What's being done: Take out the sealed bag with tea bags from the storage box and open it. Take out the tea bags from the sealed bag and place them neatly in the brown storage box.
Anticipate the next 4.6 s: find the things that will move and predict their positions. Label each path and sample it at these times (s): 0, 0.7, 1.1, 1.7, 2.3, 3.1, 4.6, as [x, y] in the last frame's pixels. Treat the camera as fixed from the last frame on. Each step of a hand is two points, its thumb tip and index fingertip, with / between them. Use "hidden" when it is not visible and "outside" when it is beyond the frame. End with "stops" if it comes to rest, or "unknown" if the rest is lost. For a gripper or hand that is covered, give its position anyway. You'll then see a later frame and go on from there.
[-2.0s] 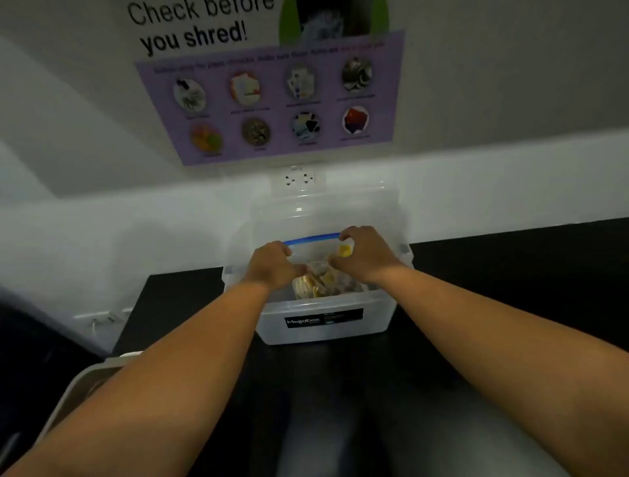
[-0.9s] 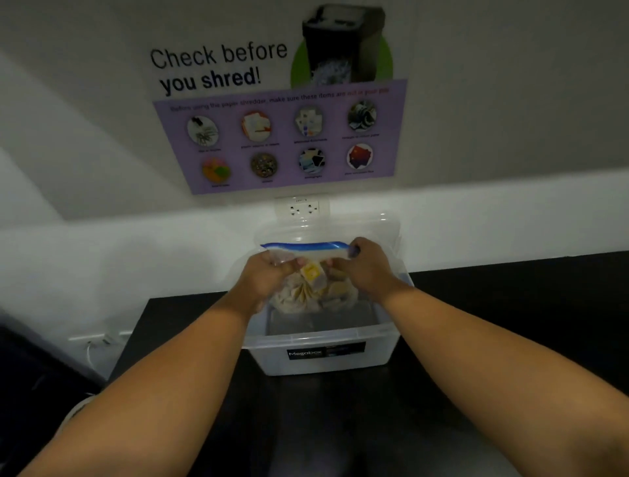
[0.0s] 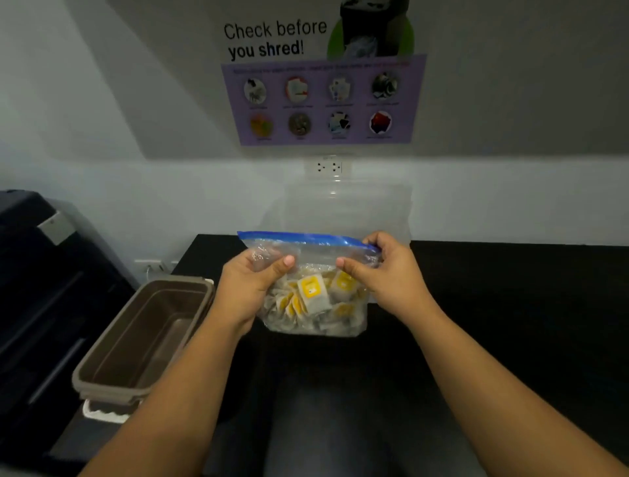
left hand: [291, 263]/[284, 257] [283, 308]/[272, 285] [357, 319]/[360, 303] [355, 315]/[358, 312] [257, 300]/[262, 298] [315, 301]/[311, 317] [300, 317]/[303, 339]
right hand: [336, 263]/[356, 255] [364, 332]/[366, 312] [370, 323]/[362, 319] [369, 327]/[361, 328] [371, 327]/[362, 327] [348, 303]/[362, 306] [320, 328]/[309, 337]

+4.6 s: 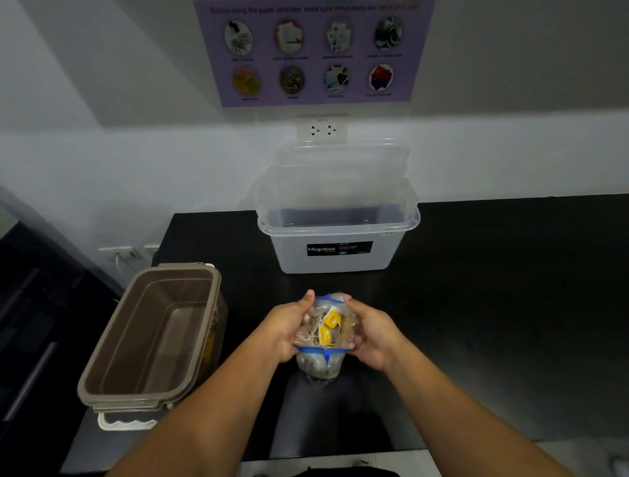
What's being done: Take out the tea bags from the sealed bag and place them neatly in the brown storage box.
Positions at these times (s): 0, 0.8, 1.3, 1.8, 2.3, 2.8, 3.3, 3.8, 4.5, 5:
white tea bag with yellow tag: hidden hidden hidden hidden hidden [309, 317] [194, 279] [205, 311] [209, 306] [209, 312]
left hand: [320, 292]/[325, 313] [302, 306]/[311, 306] [296, 323]/[302, 325] [302, 332]/[309, 329] [314, 330]/[305, 327] [301, 316]/[302, 312] [188, 277]/[186, 276] [200, 303]/[205, 305] [200, 301]/[205, 305] [199, 308]/[207, 307]
right hand: [343, 300]/[330, 310] [340, 309]/[333, 313] [335, 317]/[331, 326] [336, 324]/[319, 331] [336, 319]/[330, 333] [330, 313]/[316, 323] [304, 307]/[291, 316] [292, 313]/[283, 328] [278, 324]/[267, 330] [278, 325]/[261, 328]

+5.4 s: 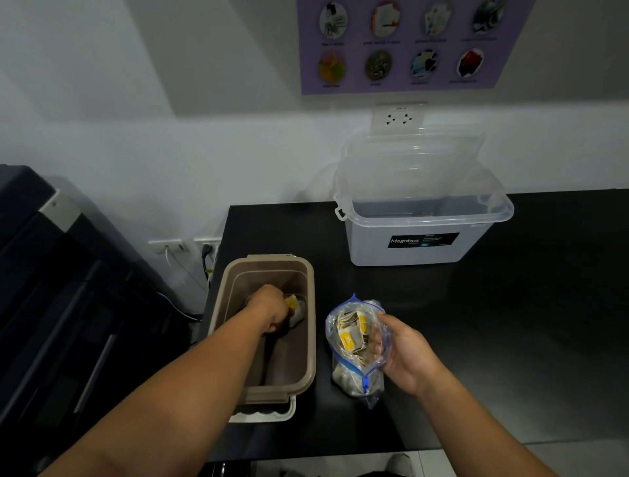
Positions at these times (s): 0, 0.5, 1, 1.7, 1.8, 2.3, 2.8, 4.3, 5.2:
white tea bag with yellow tag: hidden hidden hidden hidden hidden [375, 298] [280, 285] [295, 312] [299, 309]
left hand: [289, 320]/[284, 311] [284, 314]/[277, 313] [280, 305]/[282, 306] [366, 321]/[351, 312] [364, 322]/[354, 307] [370, 291]/[374, 290] [276, 278]/[279, 275] [283, 306]/[284, 300] [354, 329]/[347, 313]
right hand: [376, 317]/[356, 323] [378, 317]/[357, 323] [378, 316]/[359, 321] [383, 314]/[373, 317] [384, 312]/[371, 315] [389, 298]/[366, 308] [382, 301]/[366, 300] [384, 305]/[359, 311] [385, 312]/[366, 312]

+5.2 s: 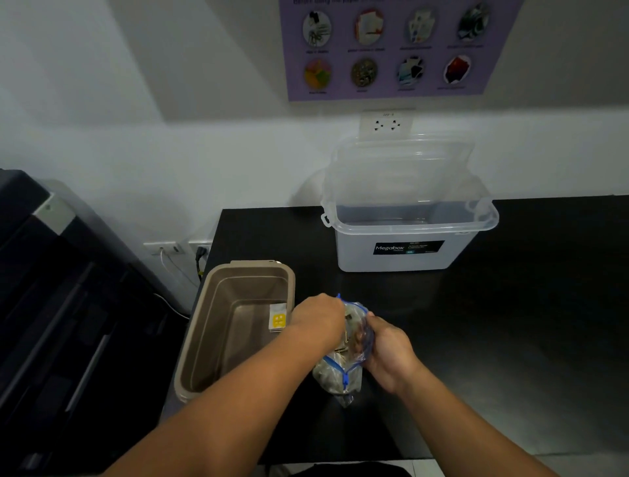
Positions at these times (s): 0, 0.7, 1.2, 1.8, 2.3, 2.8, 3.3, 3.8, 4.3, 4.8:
white tea bag with yellow tag: hidden [333, 297] [342, 307] [274, 262] [271, 316] [277, 312] stops
left hand: [334, 336]/[328, 320] [335, 291]/[337, 285] [344, 301]/[345, 295] [272, 256]/[276, 253] [267, 322]/[268, 318] [284, 317]/[272, 315] [278, 313]/[270, 307] [264, 311]/[266, 312] [278, 284]/[280, 294] [341, 335]/[334, 317]

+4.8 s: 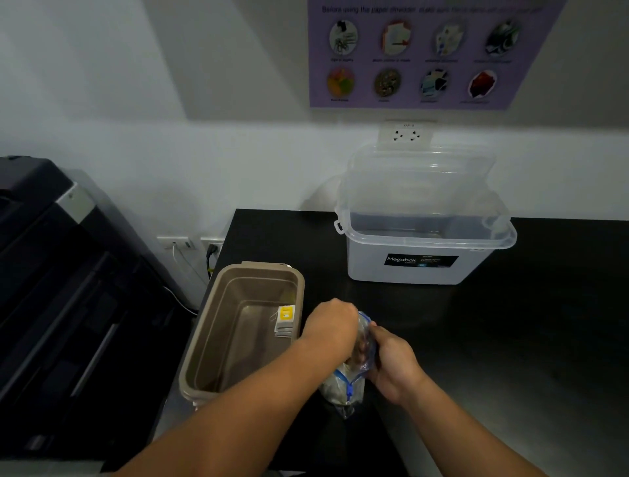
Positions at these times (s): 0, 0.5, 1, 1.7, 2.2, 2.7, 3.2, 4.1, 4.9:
white tea bag with yellow tag: hidden [306, 287] [285, 311] [286, 317] [287, 317] [287, 317] [287, 317] hidden hidden
white tea bag with yellow tag: hidden hidden hidden hidden hidden hidden [362, 323] [279, 314] [284, 307]
left hand: [346, 344]/[341, 325] [302, 288]/[315, 273] [280, 311]/[278, 304] [280, 314]/[278, 312] [351, 313]/[359, 313] [350, 349]/[348, 336] [359, 327]/[367, 309] [278, 307]/[281, 305] [289, 310]/[285, 311]
right hand: [370, 329]/[353, 332] [365, 323]/[347, 324] [362, 324]/[345, 325] [359, 330]/[348, 333] [369, 332]/[355, 337] [385, 334]/[368, 340] [381, 330]/[370, 335] [378, 326]/[364, 327] [378, 326]/[361, 327]

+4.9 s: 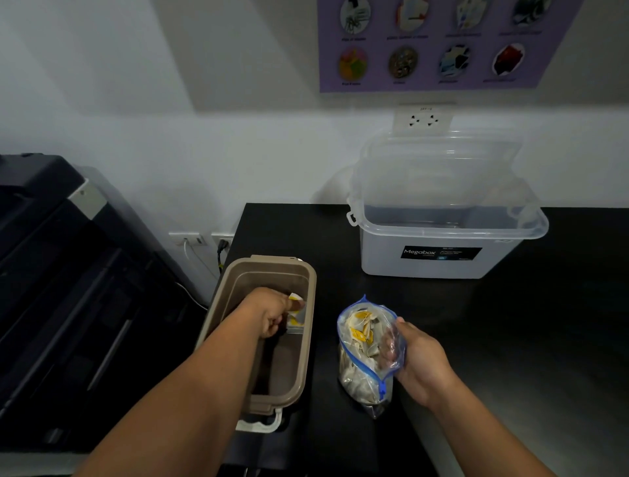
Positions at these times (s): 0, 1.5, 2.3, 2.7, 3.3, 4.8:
left hand: [301, 305]/[297, 307] [292, 305]/[292, 305] [372, 311]/[376, 310] [363, 340]/[356, 328] [356, 335]/[357, 322] [282, 289]/[285, 283]

